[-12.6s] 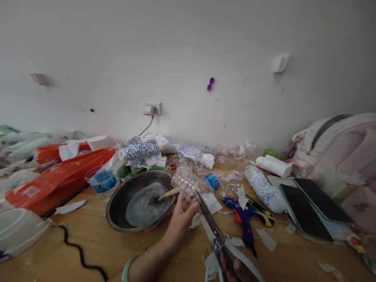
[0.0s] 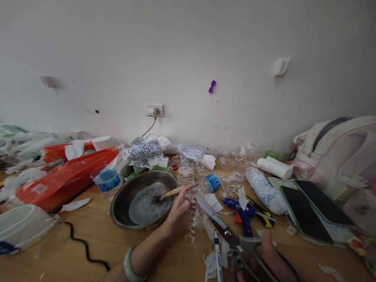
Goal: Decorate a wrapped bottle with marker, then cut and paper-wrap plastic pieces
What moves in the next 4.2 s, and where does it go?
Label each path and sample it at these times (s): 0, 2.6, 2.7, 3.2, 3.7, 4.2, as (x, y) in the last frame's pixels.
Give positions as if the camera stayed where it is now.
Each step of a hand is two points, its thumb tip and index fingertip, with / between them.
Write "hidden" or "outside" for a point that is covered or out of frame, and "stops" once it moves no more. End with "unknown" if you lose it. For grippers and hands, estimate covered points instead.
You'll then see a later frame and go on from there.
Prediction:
large gray-handled scissors: hidden hidden (250, 218) (260, 205) (260, 202) (262, 200)
clear ribbed plastic bottle piece: (193, 213) (214, 236) (214, 238) (198, 227) (208, 234) (209, 234)
left hand: (188, 203)/(197, 186) (217, 250)/(219, 229) (217, 252)/(218, 231) (199, 207)/(197, 211) (207, 210)/(209, 210) (206, 209)/(211, 210)

